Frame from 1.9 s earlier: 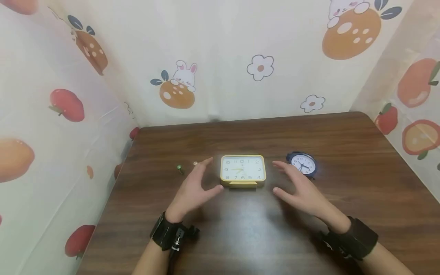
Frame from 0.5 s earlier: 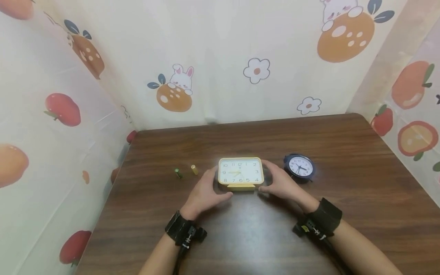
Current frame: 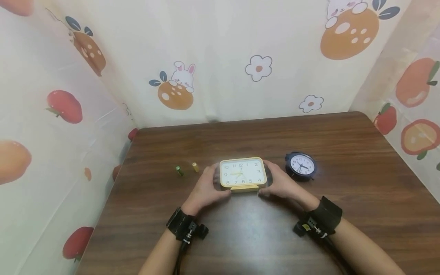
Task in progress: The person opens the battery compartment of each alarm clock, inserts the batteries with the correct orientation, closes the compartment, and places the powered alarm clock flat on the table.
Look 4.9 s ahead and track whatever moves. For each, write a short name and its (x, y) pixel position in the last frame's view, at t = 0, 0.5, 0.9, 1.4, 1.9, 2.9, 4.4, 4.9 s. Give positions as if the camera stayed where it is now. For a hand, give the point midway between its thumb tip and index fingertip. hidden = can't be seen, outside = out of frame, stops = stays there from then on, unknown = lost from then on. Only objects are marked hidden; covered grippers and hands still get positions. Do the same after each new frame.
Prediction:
yellow rectangular alarm clock: (243, 174) (244, 176) (244, 177) (247, 178) (249, 181) (250, 183) (245, 186) (247, 187)
left hand: (226, 178) (227, 181) (228, 182) (232, 186) (235, 190) (243, 187) (240, 186) (240, 184)
right hand: (262, 176) (262, 178) (263, 177) (266, 175) (265, 176) (259, 179) (251, 184) (249, 186)

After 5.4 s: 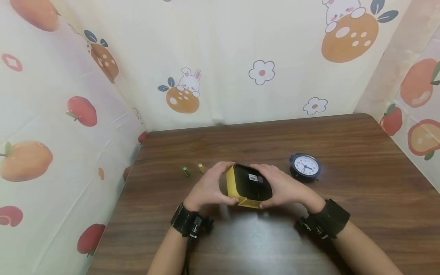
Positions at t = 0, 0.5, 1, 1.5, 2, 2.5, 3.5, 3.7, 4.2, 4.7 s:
left hand: (237, 183) (234, 189) (232, 191) (232, 189) stops
right hand: (256, 186) (253, 190) (250, 194) (248, 191) stops

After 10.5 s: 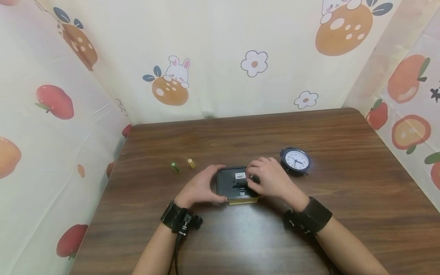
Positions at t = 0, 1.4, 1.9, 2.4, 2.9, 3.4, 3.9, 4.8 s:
black battery cover: (246, 181) hidden (273, 180) (271, 184) (271, 187) (272, 188) (271, 189) hidden

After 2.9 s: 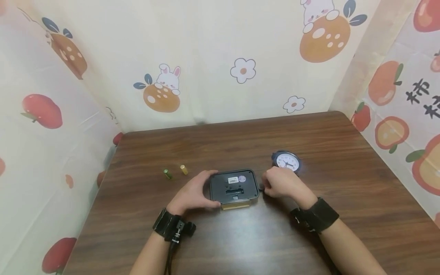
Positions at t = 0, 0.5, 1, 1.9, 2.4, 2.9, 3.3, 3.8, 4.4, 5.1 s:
left hand: (218, 189) (218, 188) (218, 189) (219, 190) (217, 184) (208, 172) (196, 165) (192, 164) (188, 166) (185, 168)
right hand: (268, 191) (267, 193) (266, 194) (253, 185) stops

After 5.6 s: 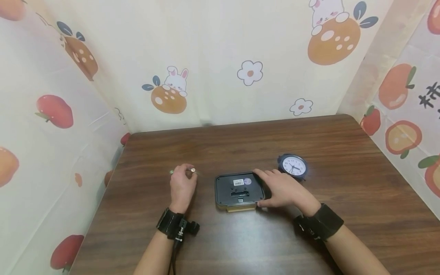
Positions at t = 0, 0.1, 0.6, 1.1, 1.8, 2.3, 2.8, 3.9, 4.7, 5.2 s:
yellow battery: (192, 171) (193, 171) (196, 171) (201, 171) (210, 173) (219, 178) (230, 185) (237, 191) stops
left hand: (193, 172) (194, 172) (198, 171) (202, 172) (212, 175) (220, 180) (227, 187) (236, 193) stops

